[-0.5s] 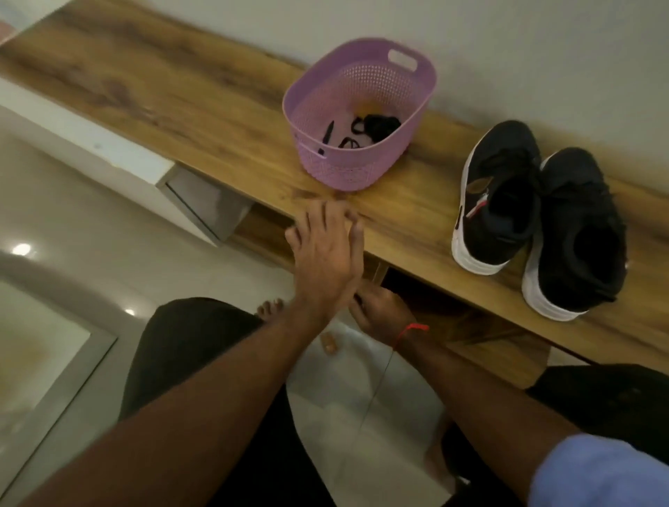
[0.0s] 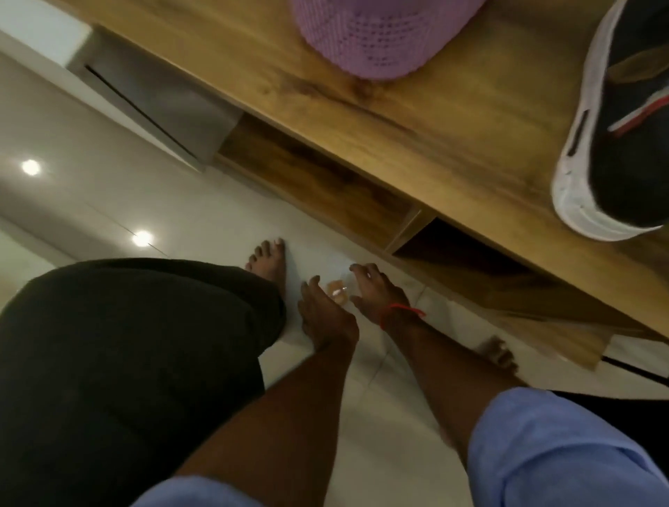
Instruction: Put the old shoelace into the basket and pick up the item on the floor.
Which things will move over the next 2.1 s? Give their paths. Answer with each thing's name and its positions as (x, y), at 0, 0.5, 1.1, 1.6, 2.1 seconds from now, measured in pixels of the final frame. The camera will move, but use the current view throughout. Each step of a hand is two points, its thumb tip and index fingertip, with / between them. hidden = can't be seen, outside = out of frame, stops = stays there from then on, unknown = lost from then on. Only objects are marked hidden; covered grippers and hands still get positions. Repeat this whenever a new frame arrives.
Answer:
small orange-tan packet: (337, 292) (333, 293) (357, 251) outside outside
left hand: (334, 303)/(318, 266) (292, 260)/(279, 244) (318, 254)/(291, 223) outside outside
right hand: (355, 295)/(352, 268) (334, 291)/(330, 282) (347, 269)/(357, 222) outside outside

